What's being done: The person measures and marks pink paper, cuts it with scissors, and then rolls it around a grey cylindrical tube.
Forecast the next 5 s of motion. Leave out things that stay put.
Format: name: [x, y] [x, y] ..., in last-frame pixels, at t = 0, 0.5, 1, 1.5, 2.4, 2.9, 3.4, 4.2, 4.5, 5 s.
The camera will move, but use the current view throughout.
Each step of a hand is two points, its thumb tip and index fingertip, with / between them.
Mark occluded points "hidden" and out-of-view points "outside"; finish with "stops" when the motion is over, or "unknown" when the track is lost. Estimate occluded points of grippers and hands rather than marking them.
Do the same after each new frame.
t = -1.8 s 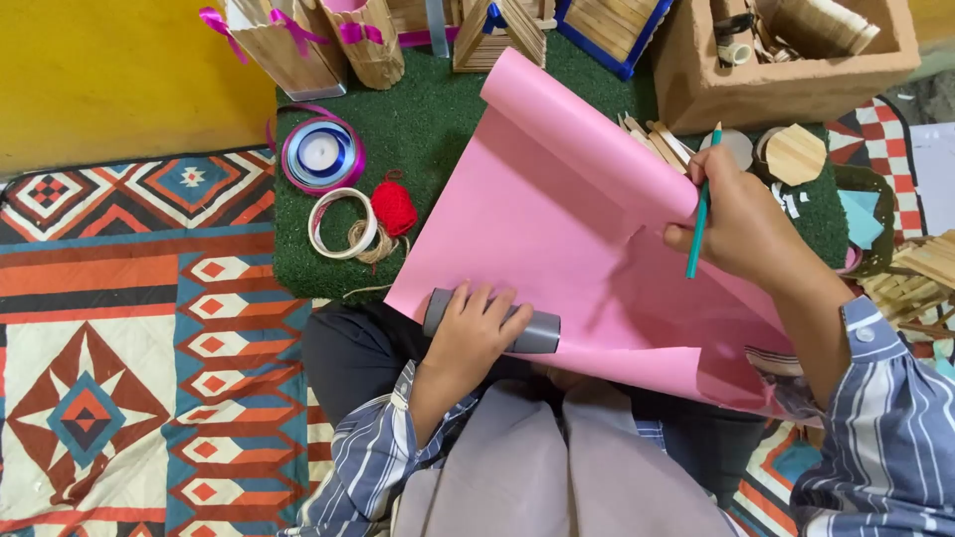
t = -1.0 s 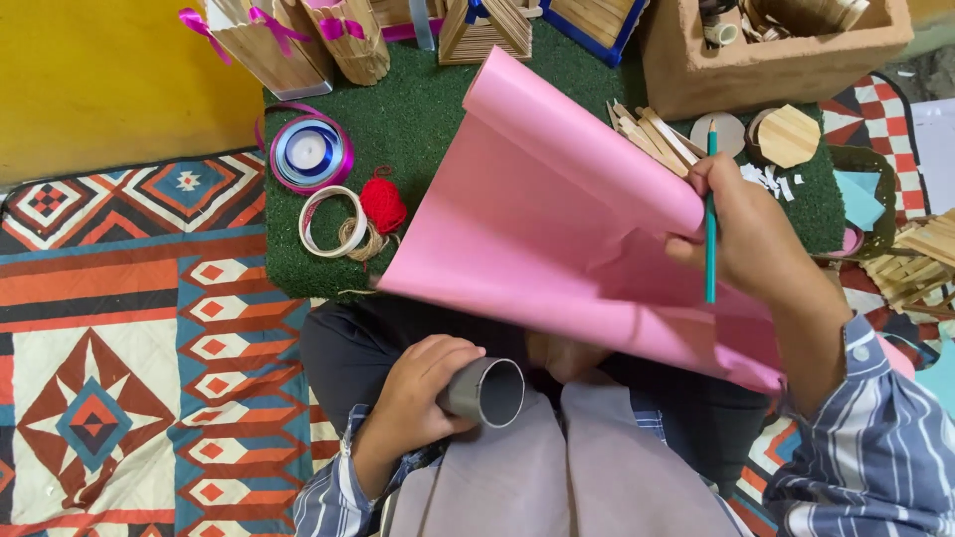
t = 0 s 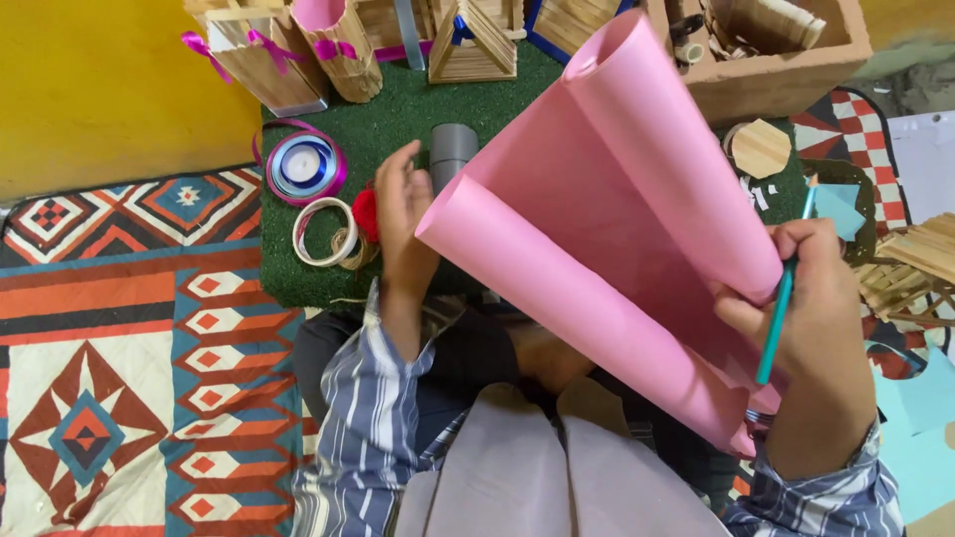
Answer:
pink paper sheet: [612, 231] [598, 272] [616, 283] [658, 265] [532, 202] [552, 134] [479, 178] [439, 208] [403, 226] [421, 230]
teal pencil: [785, 286] [767, 286] [805, 277] [907, 342] [784, 194] [641, 338] [677, 362] [631, 352] [576, 390] [600, 382]
left hand: [422, 173]/[419, 147] [450, 335]/[436, 344] [473, 374]/[453, 377] [475, 348]/[396, 318] [334, 235]/[343, 217] outside [274, 10]/[268, 2] [412, 28]/[379, 35] [428, 38]/[400, 28] [460, 98]/[408, 25]
right hand: [723, 294]/[780, 250] [716, 307]/[754, 257] [746, 300]/[779, 254] [799, 329]/[839, 247] [695, 171]/[743, 119] [561, 294]/[582, 252] [586, 349]/[577, 325] [578, 338]/[568, 294] [532, 390]/[538, 315] [545, 375]/[536, 325]

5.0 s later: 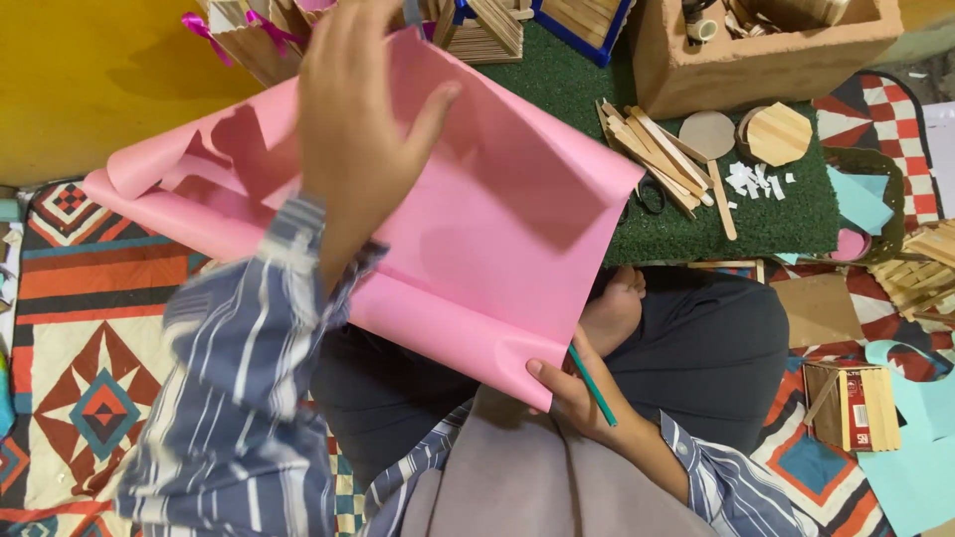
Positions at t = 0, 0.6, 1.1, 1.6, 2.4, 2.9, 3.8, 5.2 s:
pink paper sheet: [410, 224] [274, 313] [266, 322] [414, 344] [422, 334] [417, 327] [408, 343] [409, 254]
teal pencil: [591, 383] [586, 432] [594, 395] [687, 342] [801, 98] outside [707, 6] [707, 6]
left hand: [450, 87]/[393, 10] [344, 378]/[263, 369] [395, 371]/[333, 347] [470, 411]/[473, 396] [409, 343]/[393, 294] [400, 348]/[393, 289] [374, 326]/[386, 292] [350, 338]/[350, 331]
right hand: [537, 373]/[531, 322] [516, 409]/[513, 372] [532, 408]/[555, 381] [645, 302]/[642, 282] [823, 122]/[875, 40] outside [547, 239]/[542, 238] [630, 297]/[633, 282]

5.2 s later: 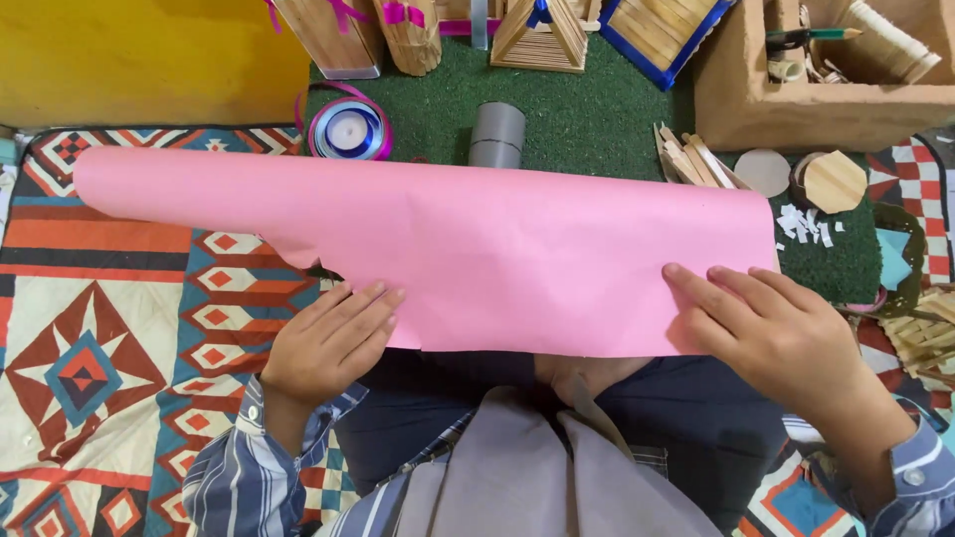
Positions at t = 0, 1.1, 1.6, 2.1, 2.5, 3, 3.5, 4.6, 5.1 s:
pink paper sheet: [463, 246] [437, 227] [480, 193] [467, 203] [472, 209] [480, 214] [480, 212] [444, 188] [446, 173]
left hand: [388, 326]/[390, 319] [362, 263]/[364, 243] [483, 231]/[469, 230] [444, 238]/[427, 241] [454, 224]/[431, 227] [471, 268]/[478, 182] [458, 200]/[445, 206] [418, 220]/[397, 226] [419, 199]/[385, 191]
right hand: [687, 315]/[692, 301] [696, 260]/[668, 250] [691, 268]/[649, 275] [698, 250]/[678, 253] [680, 209]/[677, 184] [617, 224]/[597, 200] [648, 202]/[651, 182] [620, 203]/[610, 186] [659, 167]/[663, 150]

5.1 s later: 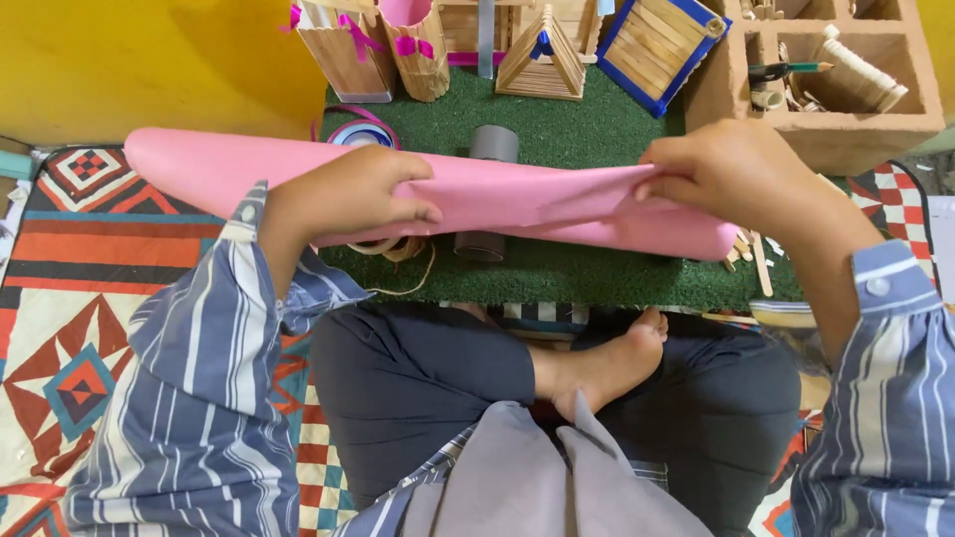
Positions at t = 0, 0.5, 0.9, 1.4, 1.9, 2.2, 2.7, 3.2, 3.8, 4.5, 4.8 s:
pink paper sheet: [455, 194] [464, 188] [483, 180] [502, 222] [491, 430] [480, 432] [519, 435] [548, 433] [505, 407] [491, 350] [496, 330]
left hand: [429, 218]/[397, 210] [419, 184]/[412, 180] [462, 195]/[467, 116] [454, 186]/[466, 151] [423, 421]/[455, 380] [451, 454]/[463, 402] [420, 449]/[438, 425] [421, 411]/[432, 409] [409, 390]/[437, 362] [362, 304]/[388, 295] [361, 307]/[391, 298]
right hand: [654, 192]/[658, 177] [571, 196]/[564, 116] [573, 190]/[581, 123] [628, 179]/[630, 113] [636, 388]/[630, 381] [603, 434]/[583, 393] [598, 410]/[600, 349] [642, 418]/[651, 378] [618, 455]/[590, 362] [607, 446]/[573, 384] [580, 388]/[564, 372]

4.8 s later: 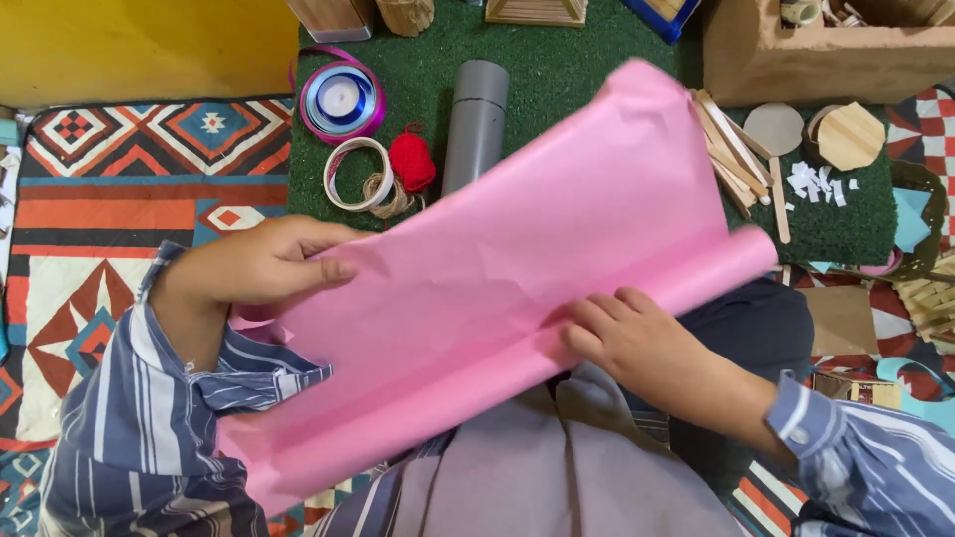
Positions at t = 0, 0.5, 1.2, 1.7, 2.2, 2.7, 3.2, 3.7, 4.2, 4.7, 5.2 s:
pink paper sheet: [492, 291] [571, 371] [529, 424] [485, 404] [484, 401] [457, 395] [313, 280] [456, 258] [458, 256] [460, 191] [459, 203]
left hand: [343, 274]/[377, 262] [419, 428]/[470, 410] [423, 425]/[398, 419] [400, 397]/[394, 385] [428, 404]/[430, 360] [350, 396]/[368, 330] [210, 258]/[227, 269] [224, 266]/[173, 221] [280, 259]/[259, 222] [281, 146]/[214, 83] [530, 227]/[516, 158]
right hand: [584, 347]/[568, 332] [583, 418]/[564, 406] [622, 429]/[621, 408] [616, 399]/[570, 353] [638, 408]/[591, 399] [665, 419]/[621, 359] [674, 289]/[657, 276] [703, 253]/[745, 240] [666, 249]/[655, 225] [672, 145]/[647, 104] [671, 128]/[704, 56]

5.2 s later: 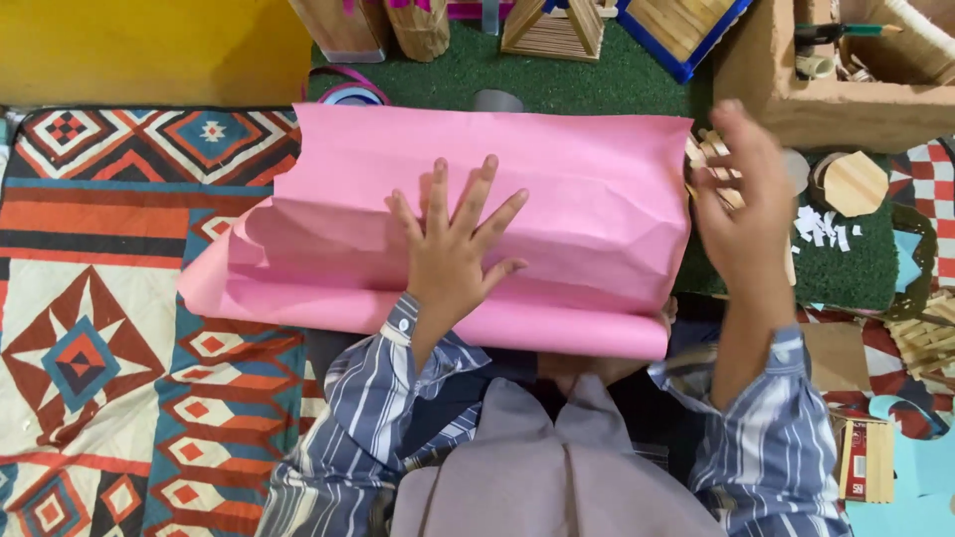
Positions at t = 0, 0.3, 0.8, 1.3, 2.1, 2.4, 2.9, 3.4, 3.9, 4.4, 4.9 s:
pink paper sheet: [463, 231] [476, 233] [471, 234] [464, 236] [449, 247] [446, 237] [376, 246] [397, 211] [401, 209] stops
black-handled scissors: [703, 208] [707, 207] [698, 209] [786, 178] [703, 206] [702, 197] [698, 229] [682, 245] [666, 250] [592, 372] [557, 339]
left hand: [533, 257]/[523, 189] [505, 232]/[517, 187] [500, 233]/[501, 182] [494, 237]/[490, 182] [508, 371]/[503, 377] [461, 337]/[480, 314] [397, 379]/[394, 347] [339, 329]/[349, 290] [328, 312]/[338, 269] [321, 289]/[331, 251] [321, 278]/[329, 240]
right hand: [677, 171]/[715, 106] [717, 235]/[735, 209] [695, 239]/[699, 201] [728, 250]/[744, 196] [635, 229]/[667, 211] [631, 226]/[666, 209] [622, 254]/[655, 238] [612, 266]/[648, 253] [602, 282]/[639, 258] [593, 431]/[587, 367] [567, 395]/[568, 348]

